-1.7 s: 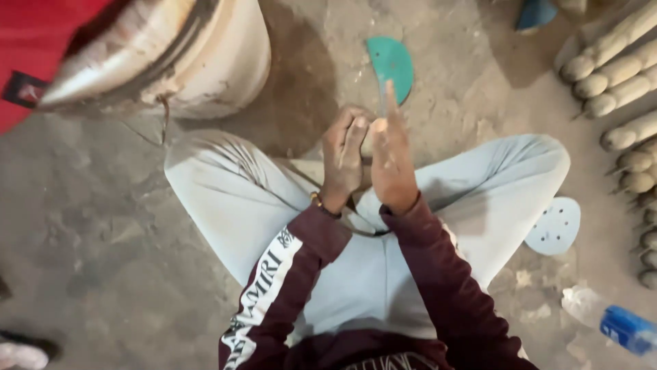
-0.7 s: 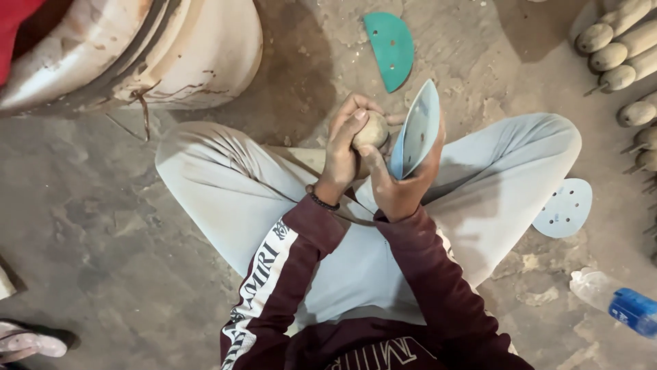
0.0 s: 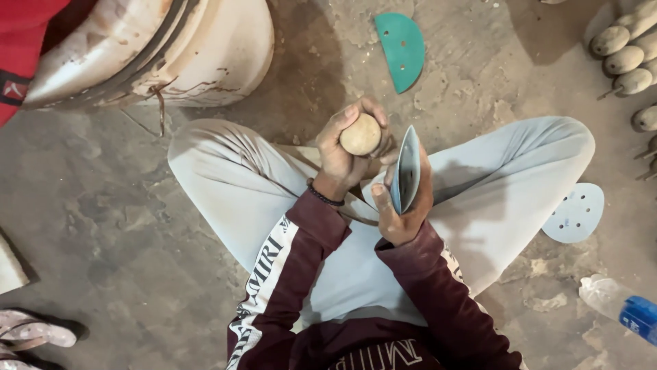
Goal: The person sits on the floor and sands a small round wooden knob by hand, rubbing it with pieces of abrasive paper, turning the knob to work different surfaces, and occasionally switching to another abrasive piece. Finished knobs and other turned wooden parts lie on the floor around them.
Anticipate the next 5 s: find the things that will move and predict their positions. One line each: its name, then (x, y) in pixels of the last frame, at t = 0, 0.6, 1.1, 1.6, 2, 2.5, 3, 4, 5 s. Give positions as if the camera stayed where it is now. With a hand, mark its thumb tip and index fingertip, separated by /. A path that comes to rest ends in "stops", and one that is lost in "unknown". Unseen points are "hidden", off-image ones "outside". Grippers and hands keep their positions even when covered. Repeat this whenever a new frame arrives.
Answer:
round wooden knob: (360, 135) (354, 124) (371, 114) (386, 135) (361, 115) (352, 112) (353, 113) (372, 143) (380, 123)
folded blue sanding disc: (407, 170) (367, 136) (453, 156) (420, 133) (373, 127) (364, 119) (365, 121) (398, 136) (394, 75)
left hand: (349, 107)/(379, 122) (351, 104)/(356, 114) (352, 92)/(372, 95) (374, 113)/(388, 120) (371, 111)/(371, 112) (362, 109)/(355, 112) (354, 120)/(356, 120) (356, 118)/(374, 126) (365, 125)/(364, 135)
right hand: (374, 185)/(414, 136) (360, 146)/(381, 97) (396, 172)/(466, 140) (376, 155)/(438, 102) (363, 145)/(385, 101) (361, 146)/(385, 96) (373, 140)/(393, 94) (363, 160)/(415, 100) (378, 127)/(399, 82)

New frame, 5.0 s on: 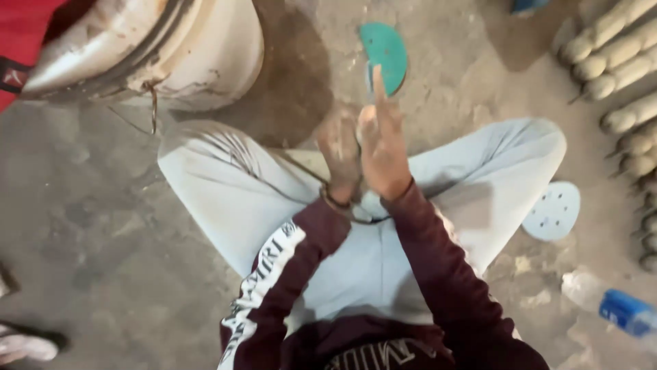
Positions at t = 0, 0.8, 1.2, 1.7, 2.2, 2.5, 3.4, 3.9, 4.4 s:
round wooden knob: (360, 129) (330, 142) (373, 143) (367, 133) (378, 174) (377, 219) (392, 270) (361, 214) (383, 100)
folded blue sanding disc: (371, 84) (351, 149) (396, 140) (409, 156) (378, 130) (381, 151) (382, 195) (363, 157) (364, 164)
left hand: (347, 131)/(346, 140) (315, 118)/(324, 128) (365, 122)/(375, 135) (353, 114)/(372, 110) (405, 195)/(393, 151) (411, 236)/(391, 199) (390, 256)/(409, 255) (374, 208)/(372, 199) (394, 130)/(394, 68)
right hand: (358, 131)/(375, 90) (346, 156)/(363, 114) (363, 151)/(396, 109) (384, 165)/(412, 127) (381, 155)/(374, 140) (370, 162)/(377, 133) (379, 212)/(363, 187) (360, 180)/(347, 166) (353, 173)/(354, 156)

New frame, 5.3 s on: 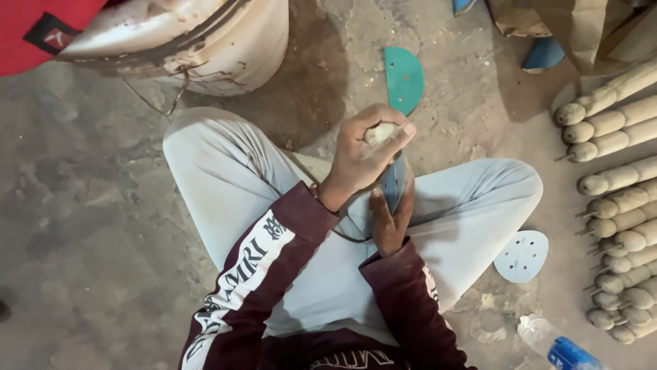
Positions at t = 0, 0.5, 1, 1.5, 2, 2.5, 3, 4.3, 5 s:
round wooden knob: (382, 137) (386, 128) (393, 136) (389, 140) (395, 147) (412, 158) (415, 160) (393, 139) (393, 132)
folded blue sanding disc: (394, 181) (394, 183) (390, 192) (401, 170) (408, 184) (438, 191) (427, 187) (409, 134) (398, 133)
left hand: (411, 132)/(405, 131) (410, 137)/(403, 114) (425, 149)/(413, 126) (391, 118)/(397, 131) (427, 155)/(408, 123) (428, 174)/(425, 139) (421, 159)/(432, 142) (402, 117)/(399, 129) (401, 120)/(400, 126)
right hand: (376, 190)/(395, 161) (376, 185)/(382, 173) (378, 190)/(378, 180) (388, 195)/(418, 153) (407, 198)/(427, 154) (409, 197)/(452, 182) (407, 196)/(436, 170) (422, 133)/(433, 98) (411, 138)/(422, 108)

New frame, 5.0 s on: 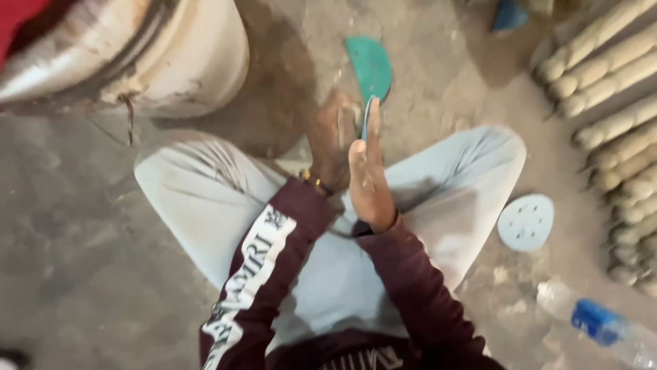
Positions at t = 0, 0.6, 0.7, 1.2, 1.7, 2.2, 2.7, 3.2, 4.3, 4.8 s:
round wooden knob: (356, 122) (355, 122) (355, 129) (366, 135) (376, 140) (367, 139) (363, 144) (382, 162) (384, 138) (380, 144)
folded blue sanding disc: (366, 123) (398, 130) (378, 147) (377, 105) (413, 78) (404, 156) (376, 133) (408, 120) (403, 191) (390, 190)
left hand: (360, 109)/(364, 116) (343, 100)/(368, 110) (346, 100)/(368, 114) (353, 107)/(353, 121) (361, 111)/(362, 123) (364, 111)/(379, 121) (360, 115)/(360, 131) (370, 128)/(370, 141) (374, 116)/(388, 124) (376, 118)/(383, 135)
right hand: (378, 126)/(386, 94) (398, 164)/(413, 118) (374, 170)/(396, 120) (363, 143)/(380, 108) (415, 96)/(428, 62) (425, 134)/(402, 152) (392, 108)/(380, 134) (420, 92)/(405, 119) (416, 195)/(410, 144) (420, 181)/(410, 161)

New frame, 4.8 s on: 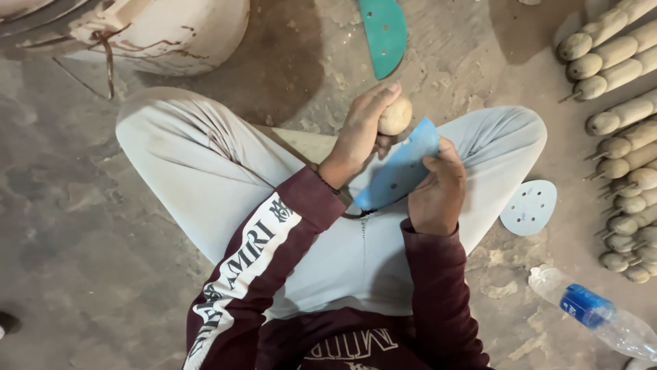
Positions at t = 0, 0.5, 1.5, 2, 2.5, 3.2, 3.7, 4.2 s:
round wooden knob: (393, 115) (395, 129) (384, 123) (383, 105) (371, 107) (371, 115) (367, 113) (378, 120)
folded blue sanding disc: (400, 168) (409, 127) (399, 101) (410, 155) (393, 158) (383, 143) (378, 146) (388, 130)
left hand: (391, 85)/(398, 105) (398, 102)/(400, 120) (383, 92)/(388, 108) (375, 82)/(393, 89) (360, 78)/(377, 87) (369, 90)/(384, 98) (365, 87)/(385, 95) (376, 96)/(386, 110)
right hand: (434, 159)/(424, 136) (443, 83)/(425, 108) (444, 48)/(436, 59) (443, 108)/(425, 133) (419, 108)/(407, 133) (410, 93)/(408, 124) (408, 100)/(399, 129) (418, 79)/(409, 114)

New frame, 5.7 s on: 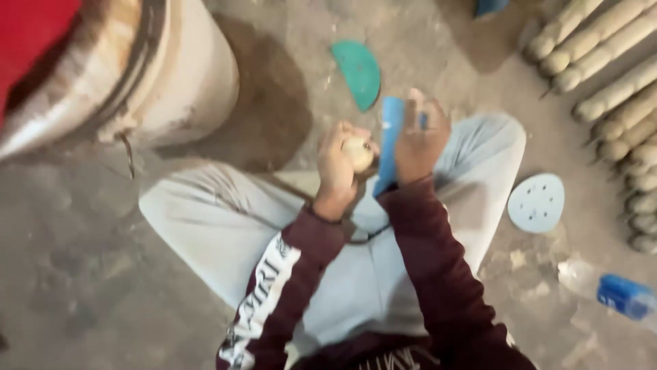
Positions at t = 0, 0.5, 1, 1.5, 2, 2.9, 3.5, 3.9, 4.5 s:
round wooden knob: (357, 154) (358, 152) (364, 154) (372, 163) (381, 173) (370, 171) (360, 141) (369, 170) (362, 166)
folded blue sanding disc: (390, 144) (400, 194) (382, 190) (389, 196) (390, 196) (378, 193) (357, 202) (382, 181) (397, 188)
left hand: (348, 129)/(360, 136) (346, 125)/(365, 139) (356, 130)/(369, 139) (368, 139)/(382, 150) (377, 144)/(377, 162) (358, 136)/(371, 147) (349, 128)/(365, 137) (357, 136)/(369, 147) (356, 133)/(377, 153)
right hand: (414, 95)/(418, 103) (415, 155)/(407, 164) (364, 189)/(386, 148) (405, 156)/(396, 150) (395, 150)/(398, 176) (384, 142)/(389, 170) (380, 154)/(380, 152) (397, 145)/(395, 136) (412, 143)/(404, 163)

